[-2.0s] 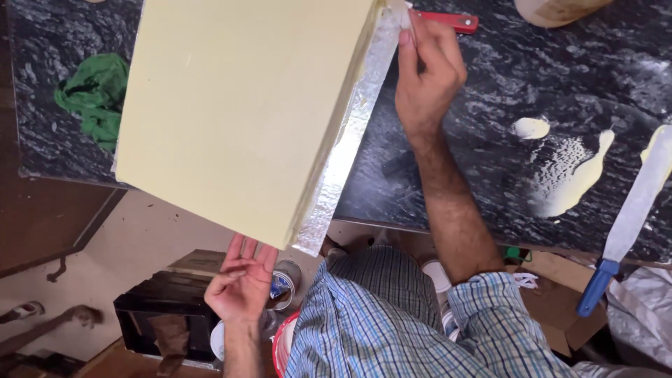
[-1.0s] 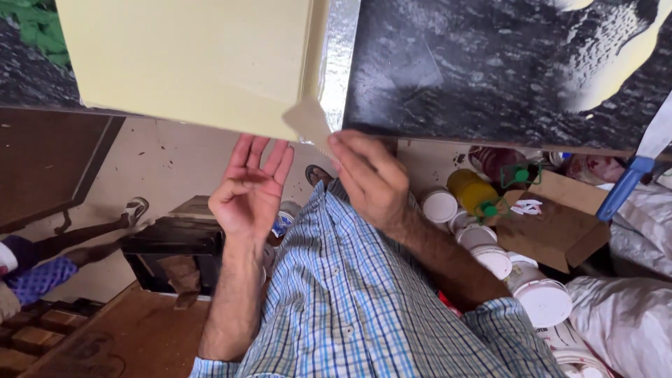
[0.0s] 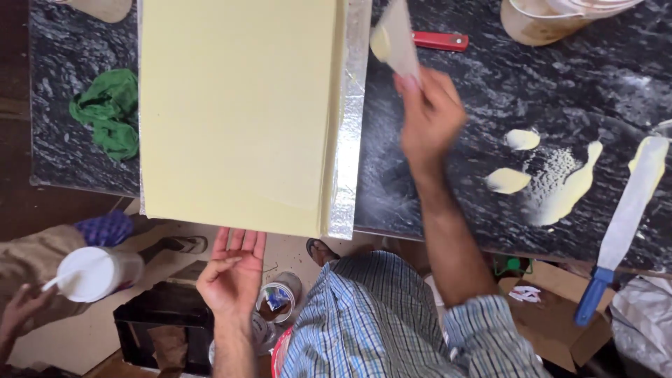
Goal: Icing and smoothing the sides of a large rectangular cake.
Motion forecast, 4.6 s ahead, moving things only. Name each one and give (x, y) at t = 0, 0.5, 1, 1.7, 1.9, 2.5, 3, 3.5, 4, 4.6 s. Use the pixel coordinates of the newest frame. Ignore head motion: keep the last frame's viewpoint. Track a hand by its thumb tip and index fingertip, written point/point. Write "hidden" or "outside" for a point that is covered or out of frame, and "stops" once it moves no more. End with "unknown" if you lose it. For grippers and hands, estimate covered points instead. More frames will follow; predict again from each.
yellow iced cake on foil board: (247, 105) (246, 122) (243, 137) (241, 120) (244, 123) (230, 138) (230, 136) (227, 129) (227, 129) (236, 140)
white triangular icing scraper: (396, 42) (342, 78) (329, 241) (396, 148) (394, 110) (347, 163) (401, 227) (459, 201) (503, 210) (426, 154)
left hand: (230, 257)/(229, 220) (228, 258)/(227, 217) (234, 253)/(230, 211) (227, 270)/(226, 235) (223, 279)/(229, 227) (267, 290)/(265, 238) (267, 287)/(266, 238) unknown
right hand: (411, 77)/(412, 63) (351, 115)/(353, 98) (346, 267)/(346, 253) (411, 176)/(412, 163) (406, 141)/(405, 126) (360, 195)/(361, 181) (422, 270)/(426, 270) (464, 229)/(464, 216) (515, 243)/(507, 231) (444, 188)/(443, 176)

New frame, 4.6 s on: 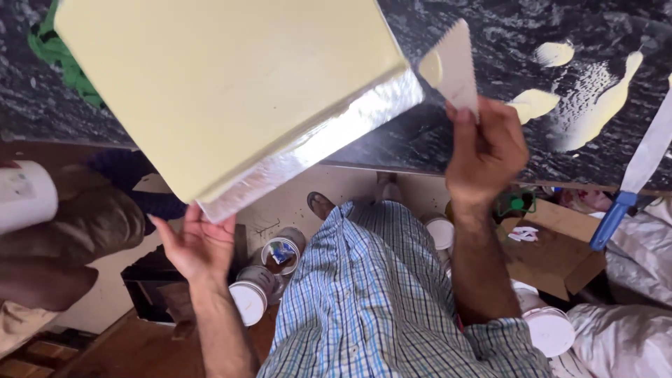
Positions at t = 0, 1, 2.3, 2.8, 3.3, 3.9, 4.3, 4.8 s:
yellow iced cake on foil board: (231, 63) (232, 79) (238, 36) (236, 56) (237, 92) (257, 86) (249, 61) (241, 52)
white triangular icing scraper: (450, 68) (332, 95) outside outside (345, 163) (425, 143) (447, 36) (433, 145)
left hand: (140, 222)/(199, 187) (278, 230)/(277, 177) (200, 218)/(186, 178) (191, 220)/(179, 179) (195, 215)/(184, 173) (249, 239)/(240, 196) (259, 248)/(252, 189) (282, 231)/(280, 181)
right hand: (470, 107)/(469, 93) (353, 140)/(355, 119) (468, 38)/(463, 21) outside (361, 195)/(363, 177) (424, 172)/(428, 155) (442, 64)/(449, 45) (438, 167)/(443, 151)

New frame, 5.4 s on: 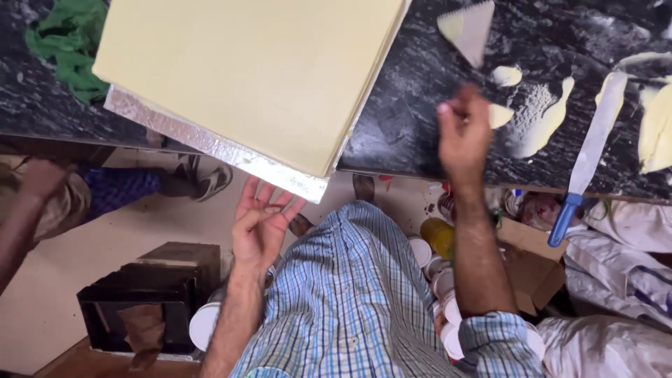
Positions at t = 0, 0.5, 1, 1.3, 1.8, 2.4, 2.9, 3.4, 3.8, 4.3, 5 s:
yellow iced cake on foil board: (247, 58) (251, 65) (231, 72) (222, 66) (247, 51) (235, 83) (238, 79) (232, 79) (231, 95) (233, 72) (227, 61)
black rectangular scraper card: (394, 121) (394, 121) (394, 121) (394, 121) (395, 126) (397, 131) (439, 66) (392, 45) (325, 169) (397, 157) (422, 13)
left hand: (268, 214)/(263, 171) (270, 213)/(260, 172) (266, 214)/(261, 161) (249, 211)/(253, 167) (169, 214)/(180, 183) (209, 208)/(252, 176) (199, 207)/(246, 176) (195, 207)/(235, 176) (204, 204)/(238, 176) (145, 211)/(179, 176) (221, 191)/(260, 167)
right hand: (447, 108)/(464, 87) (405, 14)/(402, 27) (343, 161)/(340, 169) (385, 187)/(379, 193) (426, 176)/(433, 151) (380, 142)/(411, 115) (429, 68)/(449, 26) (391, 39)/(402, 35) (325, 161)/(337, 158) (403, 160)/(397, 148) (427, 9)/outside

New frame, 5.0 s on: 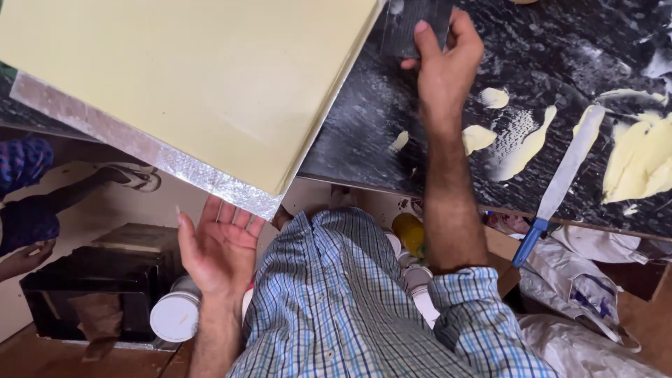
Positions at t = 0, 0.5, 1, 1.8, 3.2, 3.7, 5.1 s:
yellow iced cake on foil board: (189, 63) (170, 84) (181, 53) (181, 62) (204, 47) (196, 57) (197, 13)
black rectangular scraper card: (415, 27) (353, 128) (367, 155) (345, 117) outside (375, 56) outside
left hand: (178, 215)/(225, 182) (181, 210)/(224, 184) (223, 214)/(229, 176) (253, 226)/(250, 178) (160, 202)/(211, 173) (164, 197)/(211, 168) (246, 201)/(250, 160)
right hand: (420, 25)/(428, 15) (353, 127)/(356, 123) (380, 159)/(377, 149) (347, 130)/(357, 142) outside (373, 49)/(378, 44) outside

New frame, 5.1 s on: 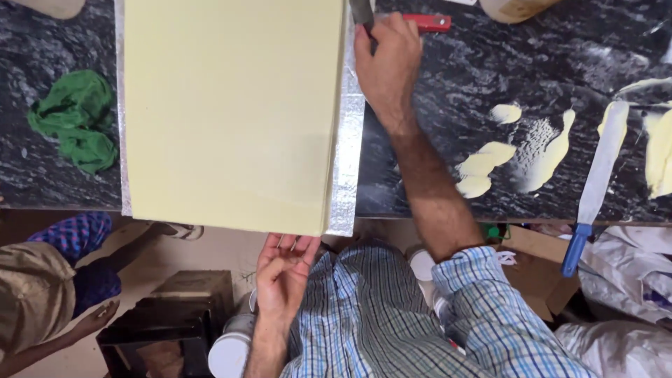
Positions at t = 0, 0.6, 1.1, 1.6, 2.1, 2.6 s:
yellow iced cake on foil board: (236, 105) (231, 124) (256, 113) (238, 111) (254, 110) (245, 113)
black rectangular scraper card: (362, 15) (419, 207) (433, 143) (417, 48) stops
blue-handled palette knife: (596, 187) (596, 187) (596, 187) (596, 187) (643, 178) (484, 174)
left hand: (293, 255)/(291, 217) (281, 258)/(282, 218) (278, 268)/(272, 228) (246, 242)/(259, 220) (223, 218)/(256, 189) (245, 224)/(271, 211)
right hand: (362, 30)/(369, 29) (396, 238)/(402, 234) (433, 152)/(445, 157) (499, 166)/(509, 143) (607, 241)/(637, 213) (489, 235)/(504, 215)

